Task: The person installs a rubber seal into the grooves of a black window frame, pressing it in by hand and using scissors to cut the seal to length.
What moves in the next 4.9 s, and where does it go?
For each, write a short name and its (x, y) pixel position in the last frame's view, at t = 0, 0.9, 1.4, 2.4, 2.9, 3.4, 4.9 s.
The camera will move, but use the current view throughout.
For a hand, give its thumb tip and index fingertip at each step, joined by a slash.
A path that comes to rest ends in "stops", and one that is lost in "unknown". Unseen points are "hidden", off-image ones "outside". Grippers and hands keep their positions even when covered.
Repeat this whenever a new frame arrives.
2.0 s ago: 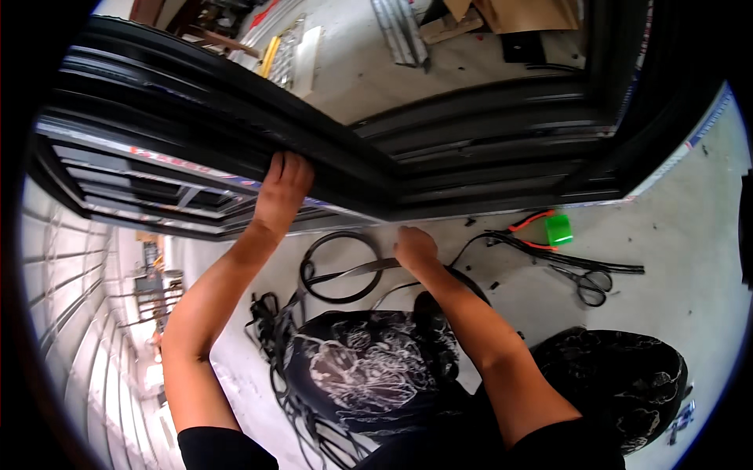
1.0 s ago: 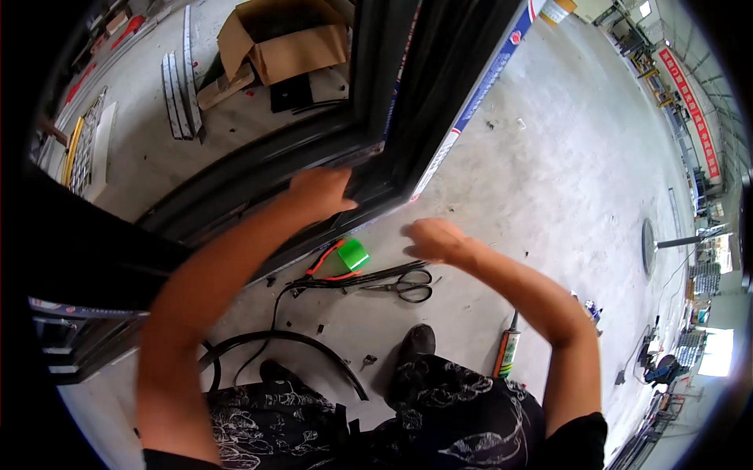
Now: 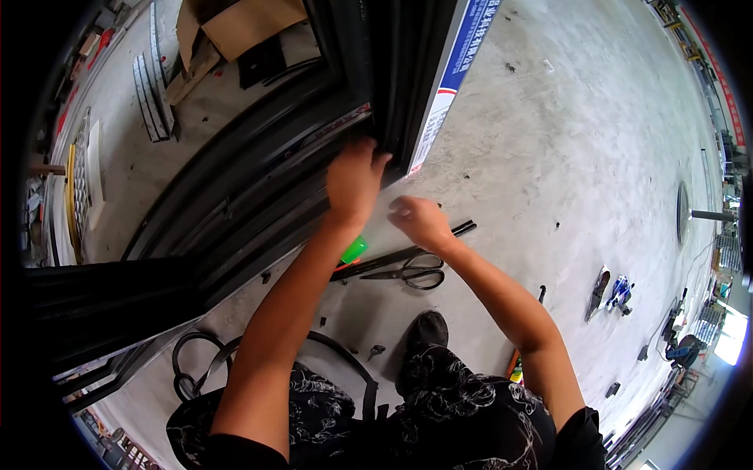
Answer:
cut length of black rubber seal: (384, 88) (344, 100) (368, 104) (379, 105) (380, 106) (379, 104) (369, 84)
left hand: (386, 156)/(373, 146) (371, 166)/(367, 156) (383, 162)/(378, 153) (396, 155)/(388, 146) (393, 153)/(387, 142) (399, 146)/(390, 138) (390, 134)/(381, 131)
right hand: (391, 218)/(395, 210) (387, 239)/(389, 235) (387, 240)/(389, 238) (399, 170)/(421, 154) (399, 168)/(421, 158) (396, 166)/(421, 161) (392, 155)/(419, 135)

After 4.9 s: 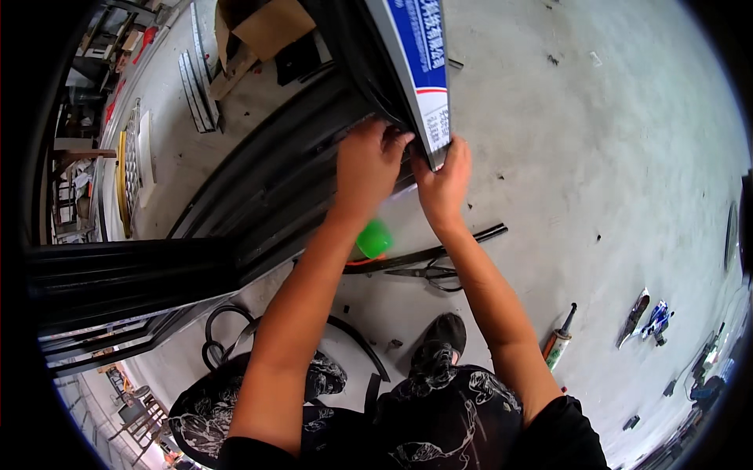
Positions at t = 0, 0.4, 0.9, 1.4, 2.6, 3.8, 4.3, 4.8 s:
cut length of black rubber seal: (371, 85) (382, 83) (402, 72) (416, 70) (389, 55) (382, 48) (374, 44) (372, 44)
left hand: (406, 132)/(398, 129) (408, 129)/(399, 124) (406, 123)/(404, 123) (411, 123)/(411, 121) (388, 106)/(391, 100) (381, 89)/(379, 83) (376, 83)/(376, 81) (378, 85)/(371, 85)
right hand: (416, 152)/(443, 132) (418, 147)/(443, 132) (424, 148)/(447, 134) (429, 156)/(454, 144) (414, 134)/(445, 115) (410, 128)/(444, 94) (408, 115)/(440, 94) (406, 116)/(440, 93)

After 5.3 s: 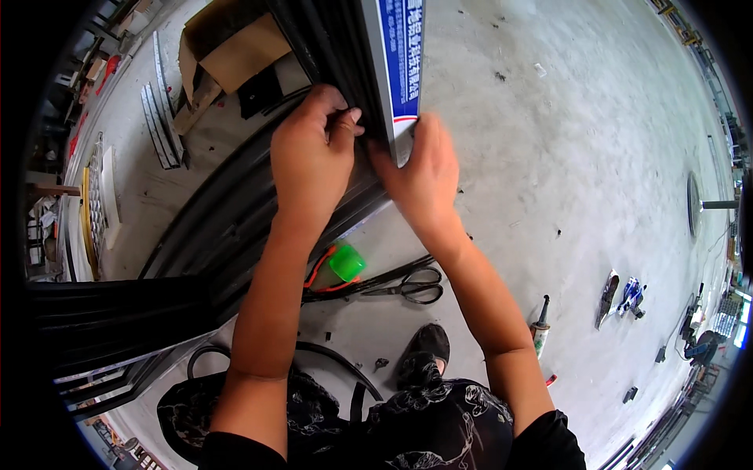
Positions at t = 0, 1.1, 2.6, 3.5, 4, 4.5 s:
cut length of black rubber seal: (347, 73) (352, 54) (348, 37) (342, 15) outside outside
left hand: (354, 112)/(349, 111) (352, 98)/(345, 96) (348, 97)/(349, 90) (336, 82)/(340, 64) (382, 105)/(366, 79) (431, 90)/(362, 55)
right hand: (379, 143)/(412, 134) (376, 134)/(409, 106) (370, 95)/(417, 92) (360, 59)/(411, 43) (384, 32)/outside (374, 20)/outside

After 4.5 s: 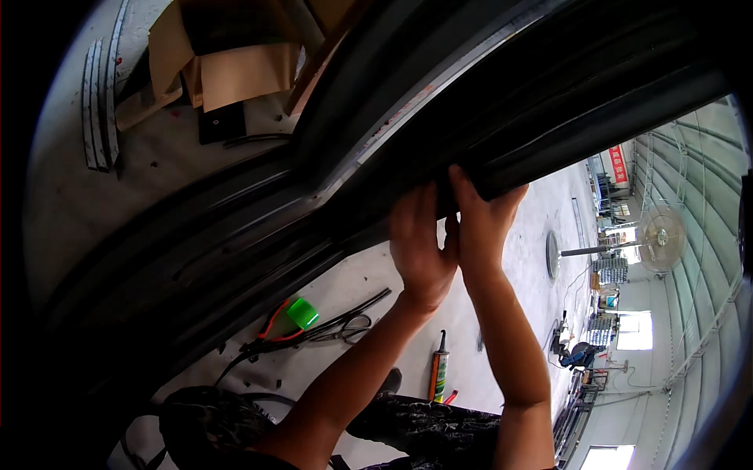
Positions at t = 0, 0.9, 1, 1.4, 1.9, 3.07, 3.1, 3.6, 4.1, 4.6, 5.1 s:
cut length of black rubber seal: (482, 147) (488, 145) (492, 139) (499, 146) (530, 122) (522, 115) (518, 106) (507, 148) (497, 155) (474, 160) (514, 137)
left hand: (460, 217)/(434, 184) (449, 211)/(433, 186) (454, 208)/(439, 184) (454, 203)/(442, 179) (482, 198)/(472, 166) (470, 176)/(460, 148) (473, 180)/(462, 153) (437, 219)/(413, 197) (466, 211)/(439, 183) (436, 219)/(406, 197) (436, 214)/(410, 189)
right hand: (453, 169)/(504, 167) (452, 173)/(497, 173) (456, 173)/(502, 169) (461, 171)/(509, 168) (483, 158)/(525, 160) (493, 140)/(541, 143) (498, 141)/(539, 144) (502, 167)/(530, 157) (503, 165)/(532, 156) (495, 172)/(531, 154) (490, 163)/(524, 159)

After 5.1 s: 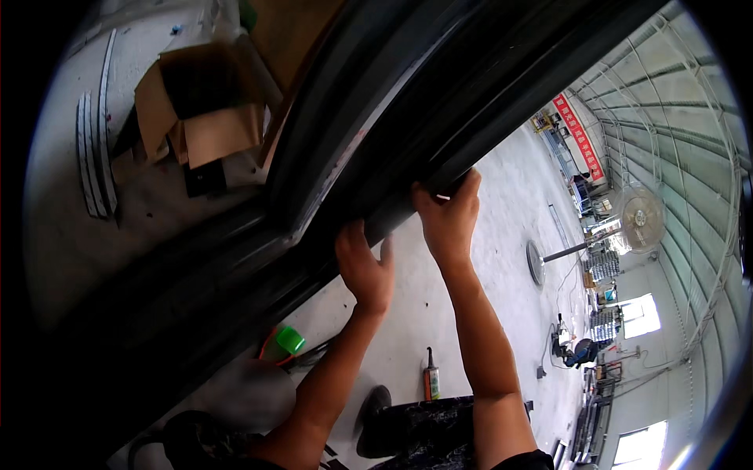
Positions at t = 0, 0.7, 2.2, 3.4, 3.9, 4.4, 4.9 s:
long coiled black rubber seal: (144, 439) (144, 439) (144, 439) (189, 452) (205, 449) (198, 439) (201, 457)
cut length of black rubber seal: (435, 159) (452, 141) (357, 226) (357, 226) (357, 226) (357, 226) hidden
left hand: (390, 236)/(363, 219) (425, 208)/(406, 182) outside outside outside (183, 456)/(175, 446) outside
right hand: (419, 185)/(450, 175) (430, 171)/(452, 179) (302, 421)/(298, 422) (310, 339)/(306, 337) (295, 309)/(293, 302) (294, 299)/(317, 280) (318, 296)/(316, 281)

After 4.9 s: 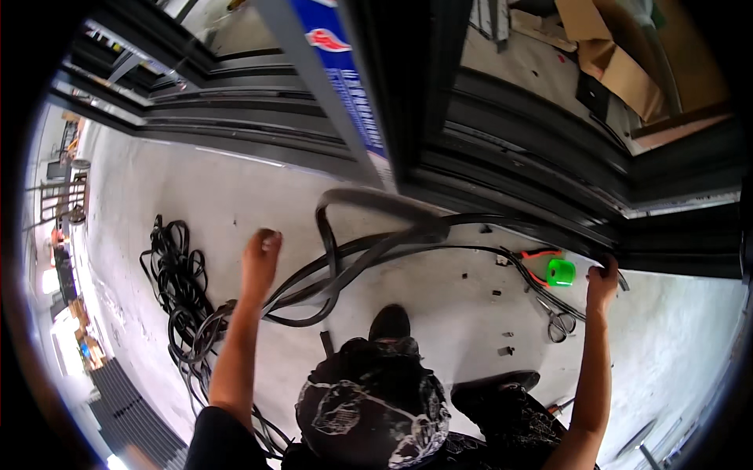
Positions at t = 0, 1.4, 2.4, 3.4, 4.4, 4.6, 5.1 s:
long coiled black rubber seal: (353, 253) (287, 310) (330, 326) (224, 364) (257, 303) (271, 302) (270, 296)
left hand: (286, 237)/(287, 238) (357, 312)/(354, 301) (265, 349)/(269, 351) (121, 376)/(122, 373) (133, 369)/(130, 376) (276, 334)/(253, 317) (232, 348)/(226, 342)
right hand: (597, 267)/(605, 256) (325, 254)/(335, 219) (436, 309)/(430, 284) (334, 303)/(337, 295) (361, 274)/(355, 271) (357, 282)/(357, 278) (368, 252)/(370, 255)

